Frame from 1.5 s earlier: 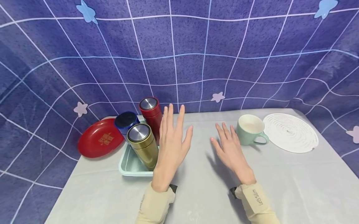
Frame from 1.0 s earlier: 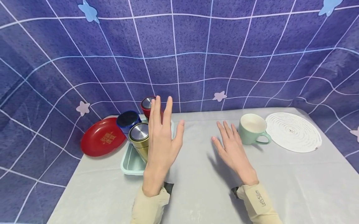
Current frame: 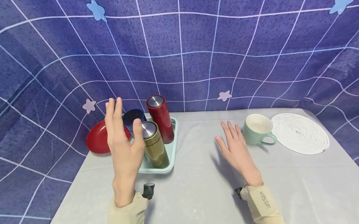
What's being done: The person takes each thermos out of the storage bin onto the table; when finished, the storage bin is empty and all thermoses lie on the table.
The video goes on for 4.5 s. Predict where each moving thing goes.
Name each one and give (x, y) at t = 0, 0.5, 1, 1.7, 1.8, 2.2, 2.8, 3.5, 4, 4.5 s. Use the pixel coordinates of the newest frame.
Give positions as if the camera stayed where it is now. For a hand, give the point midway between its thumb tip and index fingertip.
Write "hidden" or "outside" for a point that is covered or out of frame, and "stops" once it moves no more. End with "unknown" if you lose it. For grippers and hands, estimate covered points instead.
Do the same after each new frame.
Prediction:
left hand: (125, 109) (110, 114) (105, 122) (112, 140) (113, 143) (122, 155) (128, 161) stops

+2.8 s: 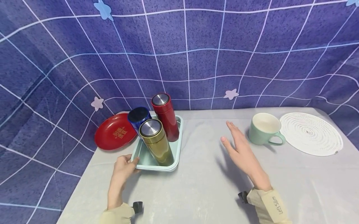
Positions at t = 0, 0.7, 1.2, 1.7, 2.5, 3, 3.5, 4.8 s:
gold thermos: (158, 143) (158, 143) (158, 143) (158, 143) (160, 143) (167, 137) (185, 133) (244, 136)
right hand: (221, 129) (199, 134) (180, 136) (159, 140) (155, 144) (162, 140) (179, 135) (239, 136)

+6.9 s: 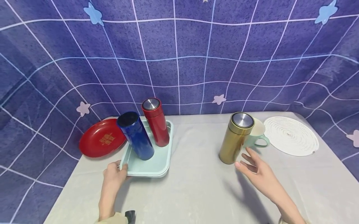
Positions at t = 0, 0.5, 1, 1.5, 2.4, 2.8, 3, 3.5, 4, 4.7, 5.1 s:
red thermos: (157, 123) (157, 123) (157, 123) (157, 123) (157, 123) (157, 123) (157, 124) (156, 124) (157, 124) (163, 119) (171, 119)
right hand: (238, 155) (213, 162) (195, 151) (184, 138) (165, 124) (158, 121) (155, 120) (150, 121) (150, 122) (157, 118) (165, 119)

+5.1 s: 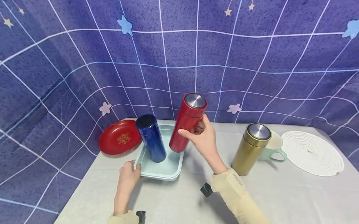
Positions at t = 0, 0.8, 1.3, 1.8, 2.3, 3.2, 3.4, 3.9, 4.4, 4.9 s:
red thermos: (187, 123) (205, 126) (209, 131) stops
right hand: (182, 123) (199, 125) (203, 128) (204, 130) (205, 128) (211, 141) (210, 145) (200, 148) (187, 140) (175, 134)

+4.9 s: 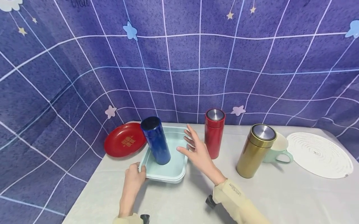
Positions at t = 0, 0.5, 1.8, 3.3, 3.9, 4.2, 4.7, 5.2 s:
blue thermos: (156, 141) (156, 141) (158, 140) (186, 139) (206, 145) (210, 153) stops
right hand: (179, 136) (167, 136) (151, 138) (181, 138) (202, 144) (206, 151) stops

